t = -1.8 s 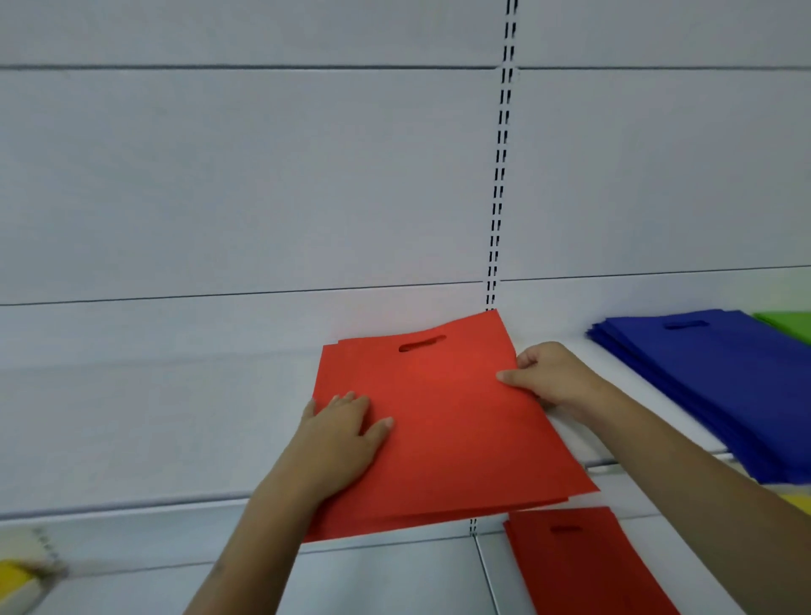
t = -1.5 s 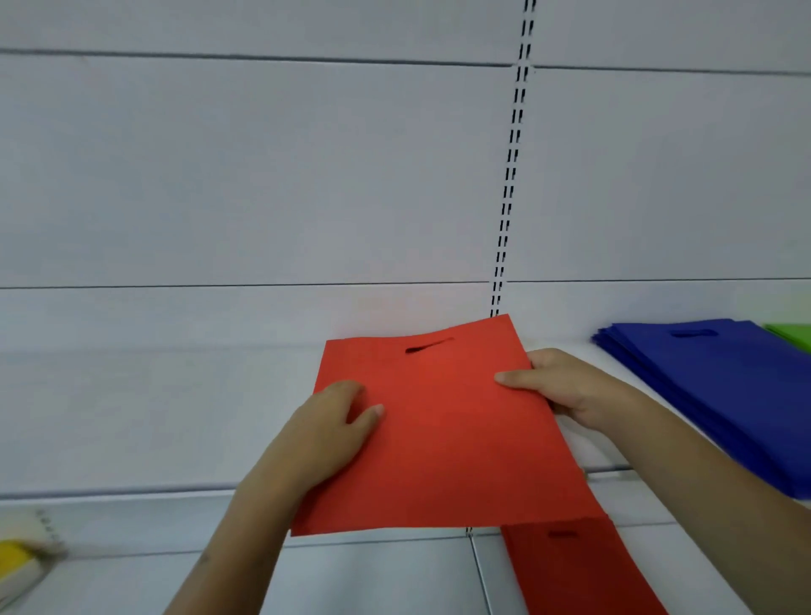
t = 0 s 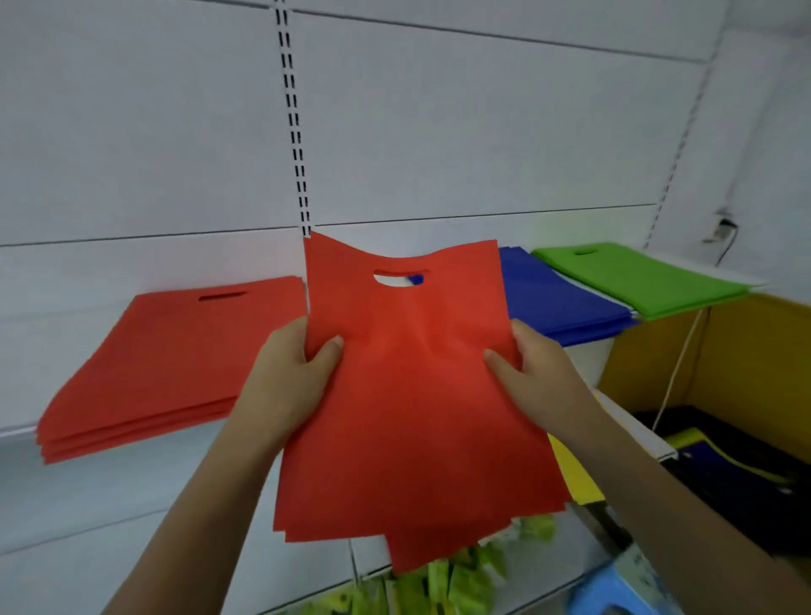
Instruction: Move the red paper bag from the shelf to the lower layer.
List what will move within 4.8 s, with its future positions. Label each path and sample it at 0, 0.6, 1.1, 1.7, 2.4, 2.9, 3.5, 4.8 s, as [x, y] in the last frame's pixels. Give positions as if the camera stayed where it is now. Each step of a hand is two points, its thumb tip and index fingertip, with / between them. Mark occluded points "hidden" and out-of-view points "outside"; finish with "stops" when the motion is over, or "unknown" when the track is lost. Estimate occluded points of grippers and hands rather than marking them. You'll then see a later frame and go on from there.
red bags with cut-out handles: [412, 387] [624, 572] [467, 482] [433, 492] [419, 483] stops
red bags with cut-out handles: [184, 353] [184, 353] [184, 353] [184, 353] [184, 353] [184, 353] [240, 344] [368, 370]
left hand: [339, 333]/[345, 324] [537, 531]/[523, 521] [414, 487]/[409, 488] [387, 491]/[369, 478] [374, 465]/[380, 442] [80, 370]/[97, 355] [160, 344]/[136, 356] [279, 337]/[270, 362]
right hand: [484, 348]/[481, 331] [667, 523]/[665, 516] [507, 455]/[506, 452] [465, 469]/[469, 447] [484, 453]/[460, 432] [273, 326]/[283, 333] [294, 298]/[311, 304] [436, 343]/[428, 337]

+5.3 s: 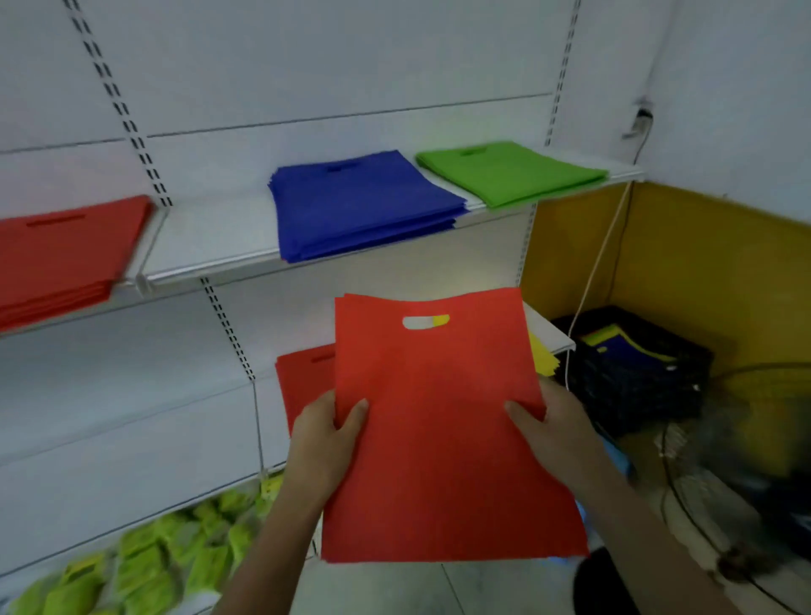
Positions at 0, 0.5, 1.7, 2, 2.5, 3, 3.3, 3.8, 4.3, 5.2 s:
red bags with cut-out handles: [441, 429] [367, 390] [322, 375] stops
red bags with cut-out handles: [53, 256] [53, 256] [53, 256] [53, 256] [53, 256] [115, 285] [119, 284] [132, 277] [100, 234] [276, 333]
left hand: [363, 398]/[350, 423] [315, 384]/[306, 402] [202, 343]/[205, 329] outside outside outside outside outside outside [143, 286]/[149, 299]
right hand: [506, 398]/[501, 370] [412, 363]/[410, 356] [298, 338]/[286, 321] [179, 259]/[155, 256] [83, 226]/[87, 228] [113, 218]/[136, 229] [88, 213]/[99, 218] [110, 214]/[113, 213] [70, 163]/[60, 155] [320, 275]/[320, 267]

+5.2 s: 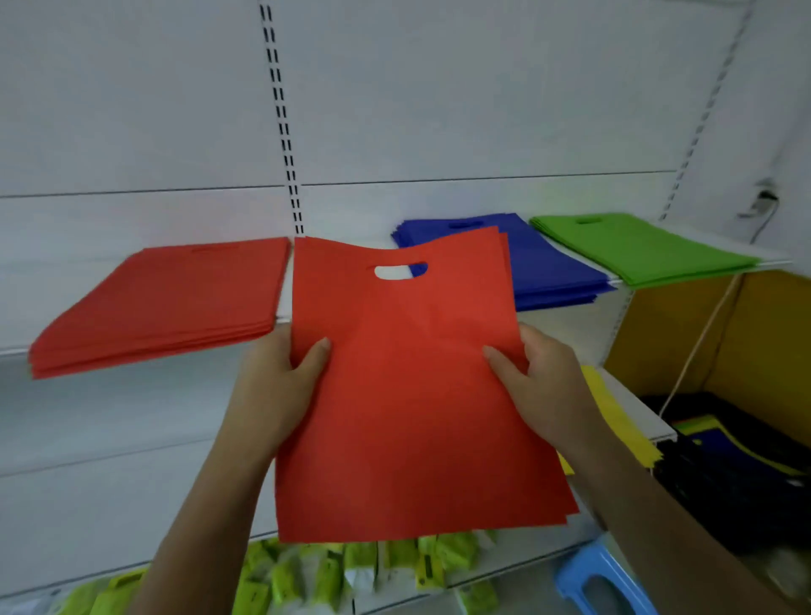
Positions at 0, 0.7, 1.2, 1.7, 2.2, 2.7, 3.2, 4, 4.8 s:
red bags with cut-out handles: [412, 391] [472, 511] [416, 452] [400, 420] stops
red bags with cut-out handles: [177, 294] [177, 294] [177, 294] [177, 294] [177, 294] [220, 307] [226, 304] [224, 302] [230, 298]
left hand: [325, 335]/[324, 347] [416, 477]/[409, 484] [379, 447]/[363, 440] [350, 439]/[341, 417] [60, 317]/[62, 297] [139, 294]/[114, 302] [121, 286]/[93, 289] [134, 286]/[106, 273] [141, 287]/[109, 288]
right hand: [487, 345]/[483, 335] [514, 475]/[515, 469] [447, 440]/[455, 430] [421, 425]/[415, 404] [269, 300]/[264, 289] [247, 277]/[281, 279] [258, 281]/[279, 276] [248, 271]/[264, 272] [242, 266]/[249, 259]

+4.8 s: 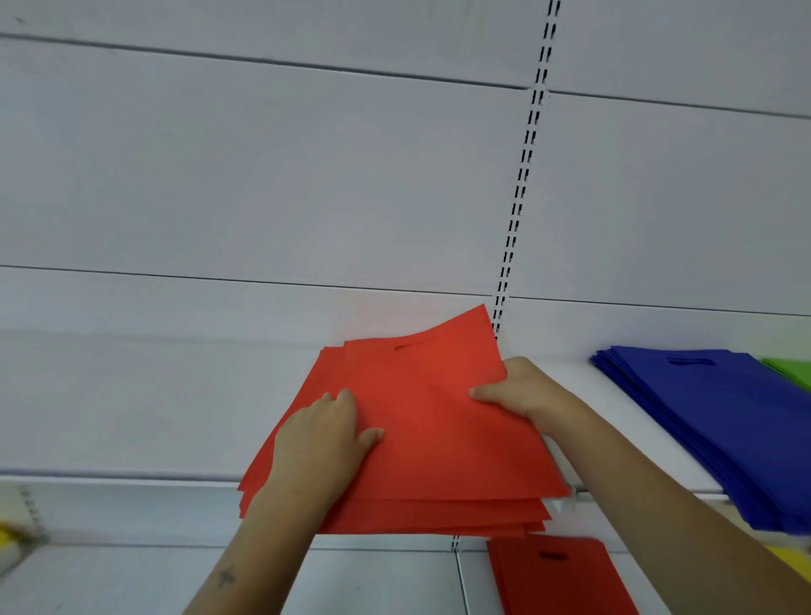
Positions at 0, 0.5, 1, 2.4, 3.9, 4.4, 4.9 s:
red bags with cut-out handles: [424, 416] [409, 400] [400, 403] [536, 442] outside outside [572, 608]
left hand: [384, 415]/[351, 410] [348, 388]/[323, 376] [331, 377]/[334, 355] [455, 371]/[450, 340] [551, 599]/[543, 593] outside/[497, 580] outside/[647, 602]
right hand: [468, 393]/[472, 383] [454, 369]/[456, 355] [464, 380]/[457, 373] [613, 409]/[597, 376] [658, 608]/[664, 609] outside/[635, 591] outside

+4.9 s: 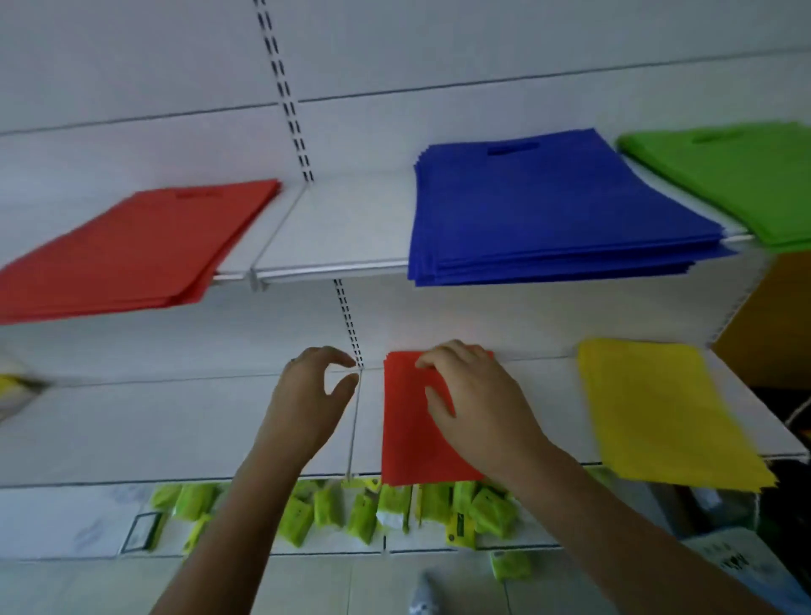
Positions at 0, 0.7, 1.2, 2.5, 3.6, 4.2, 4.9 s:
red bags with cut-out handles: [139, 247] [139, 247] [160, 246] [155, 254] [139, 228] [167, 243] outside
left hand: [355, 374]/[355, 361] [17, 229]/[25, 218] [113, 235]/[98, 244] [61, 190]/[84, 216] [57, 186]/[78, 174] [101, 158]/[110, 140] [514, 479]/[512, 463]
right hand: [428, 388]/[417, 365] [210, 225]/[250, 235] [232, 201]/[243, 205] [226, 218]/[247, 219] [196, 183]/[218, 188] [273, 202]/[272, 191] [757, 591]/[730, 555]

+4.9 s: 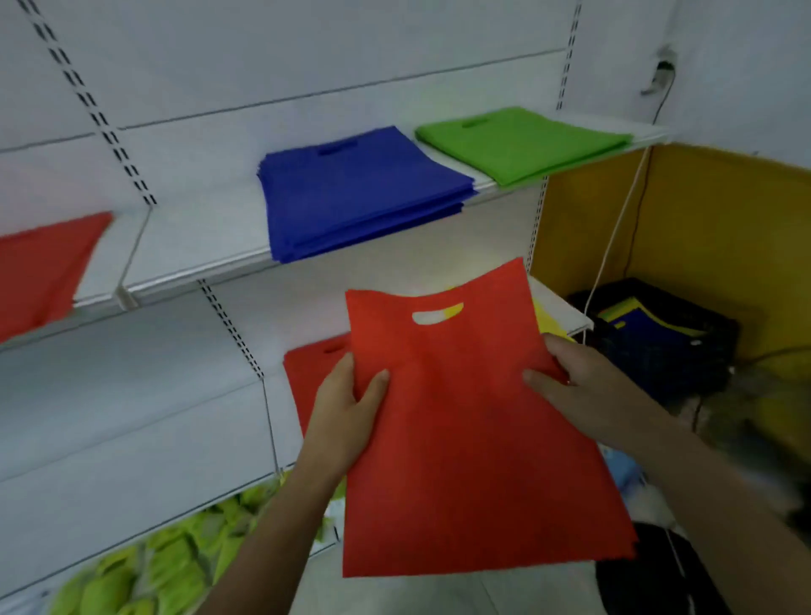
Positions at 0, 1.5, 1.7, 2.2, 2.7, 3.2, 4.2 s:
red bags with cut-out handles: [466, 431] [338, 387] stops
red bags with cut-out handles: [38, 273] [38, 273] [38, 273] [38, 273] outside outside outside
left hand: [386, 370]/[385, 363] [266, 376]/[272, 361] [90, 378]/[107, 358] outside outside outside outside
right hand: [521, 369]/[509, 358] [298, 358]/[283, 350] [191, 326]/[174, 328] [38, 245]/[91, 265] [59, 236]/[76, 246] [36, 253]/[65, 233] [12, 207]/[21, 215]

